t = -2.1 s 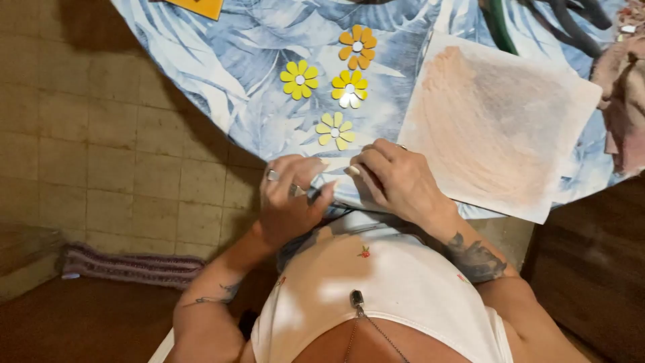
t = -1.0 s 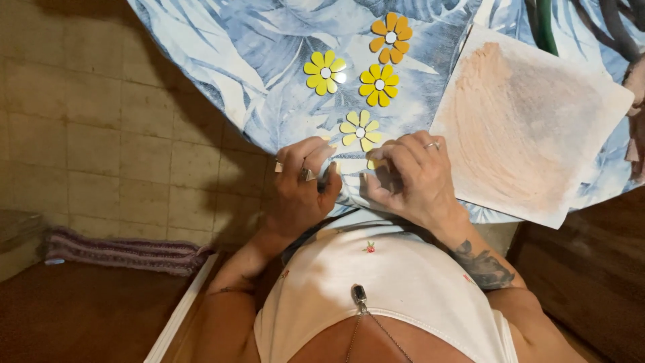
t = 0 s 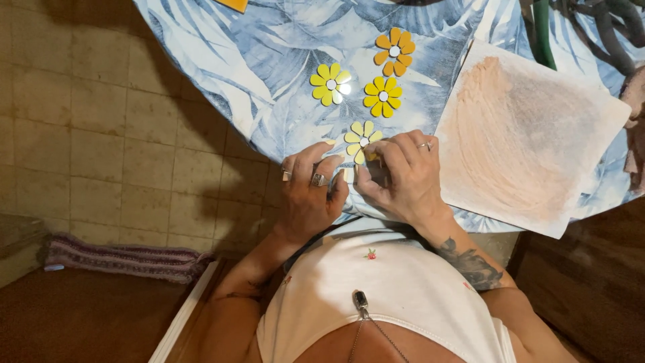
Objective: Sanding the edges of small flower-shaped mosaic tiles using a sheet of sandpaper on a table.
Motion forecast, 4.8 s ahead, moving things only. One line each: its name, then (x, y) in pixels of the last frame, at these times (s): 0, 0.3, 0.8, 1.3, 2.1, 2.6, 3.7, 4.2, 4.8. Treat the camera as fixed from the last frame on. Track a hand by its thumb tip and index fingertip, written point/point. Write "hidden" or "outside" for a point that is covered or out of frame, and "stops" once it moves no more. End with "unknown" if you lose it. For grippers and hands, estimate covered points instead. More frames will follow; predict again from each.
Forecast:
left hand: (340, 170)/(341, 157) (343, 170)/(344, 157) (344, 170)/(345, 158) (343, 170)/(345, 157) (340, 164)/(339, 137) (340, 163)/(340, 138) (351, 165)/(343, 132) stops
right hand: (360, 164)/(370, 150) (363, 166)/(381, 153) (361, 164)/(382, 152) (361, 163)/(381, 154) (369, 159)/(366, 140) (366, 158)/(362, 140) (370, 163)/(381, 147) (370, 160)/(385, 156) (373, 165)/(373, 152)

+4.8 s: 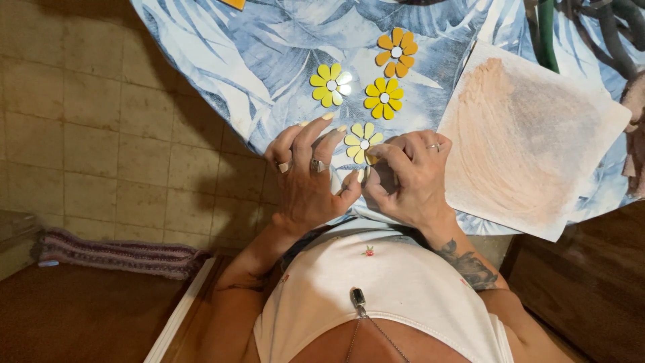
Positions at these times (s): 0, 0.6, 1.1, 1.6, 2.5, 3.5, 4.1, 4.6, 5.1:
small pale yellow petal tile: (371, 157) (411, 202) (465, 216) (520, 231) hidden hidden hidden (547, 208) hidden
left hand: (353, 171)/(344, 132) (398, 250)/(412, 243) (523, 241)/(516, 235) (520, 237)/(528, 227) (462, 258)/(495, 223) (463, 257)/(502, 224) (461, 256)/(502, 223) (463, 257)/(498, 221) (456, 257)/(493, 217)
right hand: (372, 169)/(372, 156) (408, 205)/(414, 196) (507, 221)/(530, 202) (545, 228)/(506, 232) (482, 137)/(490, 138) (540, 226)/(544, 225) (536, 216)/(537, 215) (563, 211)/(555, 223) (540, 214)/(546, 219)

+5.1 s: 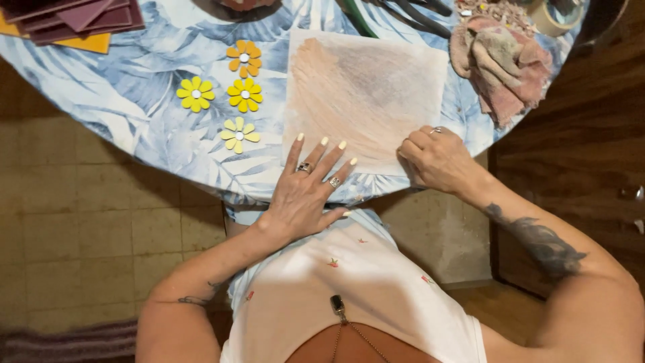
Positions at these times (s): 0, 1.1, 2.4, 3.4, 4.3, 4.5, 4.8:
left hand: (346, 211)/(355, 162) (358, 161)/(355, 129) (356, 216)/(362, 169) (357, 215)/(361, 166) stops
right hand: (403, 154)/(411, 157) (376, 143)/(390, 152) (348, 125)/(357, 123) (348, 118)/(355, 117) (394, 155)/(400, 155) (313, 84)/(320, 89) (396, 146)/(403, 147)

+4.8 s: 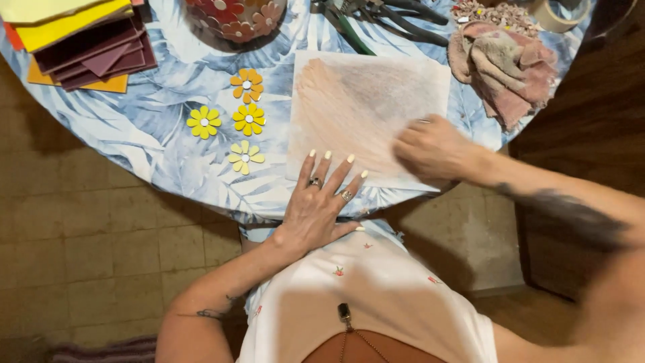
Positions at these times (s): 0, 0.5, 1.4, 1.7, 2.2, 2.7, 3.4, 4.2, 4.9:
small pale yellow petal tile: hidden (401, 148) (370, 160) (362, 164) hidden hidden hidden hidden (391, 159)
left hand: (360, 226)/(364, 176) (361, 224)/(366, 176) (369, 170)/(361, 172) (362, 179)/(349, 175) (354, 230)/(354, 187) (356, 231)/(356, 186) (353, 231)/(356, 187) (349, 229)/(356, 185) (351, 225)/(359, 185)
right hand: (399, 156)/(406, 156) (406, 141)/(410, 156) (377, 150)/(389, 170) (360, 158)/(373, 174) (311, 143)/(321, 140) (325, 143)/(337, 142) (298, 139)/(308, 138) (374, 145)/(384, 147) (392, 153)/(406, 167)

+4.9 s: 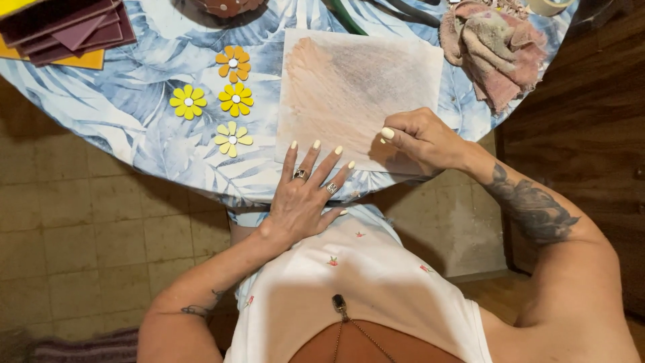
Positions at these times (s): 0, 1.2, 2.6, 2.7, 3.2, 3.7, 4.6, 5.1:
small pale yellow petal tile: (383, 140) hidden (380, 148) (377, 148) hidden hidden (354, 137) (344, 150)
left hand: (343, 208)/(351, 166) (340, 209)/(345, 169) (340, 208)/(350, 167) (341, 208)/(351, 167) (340, 207)/(349, 166) (342, 210)/(348, 167) (347, 153)/(346, 123) (344, 152)/(339, 141)
right hand: (384, 134)/(398, 148) (323, 129)/(332, 130) (380, 135)/(398, 155) (378, 137)/(395, 156) (306, 131)/(320, 127) (417, 142)/(426, 143) (358, 127)/(345, 152) (355, 141)/(347, 169)

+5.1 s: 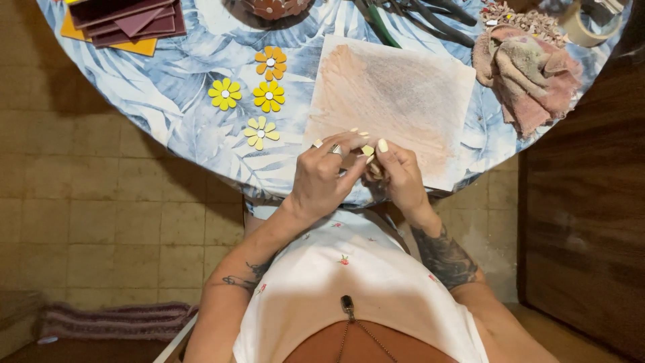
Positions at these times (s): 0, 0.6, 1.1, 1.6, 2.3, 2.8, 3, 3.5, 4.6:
small pale yellow petal tile: (368, 150) hidden hidden hidden hidden (405, 154) (405, 155) hidden hidden
left hand: (367, 152)/(364, 141) (373, 184)/(362, 162) (361, 209)/(372, 166) (359, 210)/(372, 166) (358, 208)/(375, 166) (358, 207)/(377, 165) (357, 209)/(376, 167) (360, 216)/(373, 167) (356, 206)/(372, 166)
right hand: (379, 143)/(368, 169) (385, 150)/(386, 160) (359, 128)/(364, 129) (422, 171)/(424, 171) (453, 161)/(452, 161) (411, 150)/(414, 165) (410, 151)/(414, 161) (323, 83)/(336, 93) (415, 156)/(422, 159)

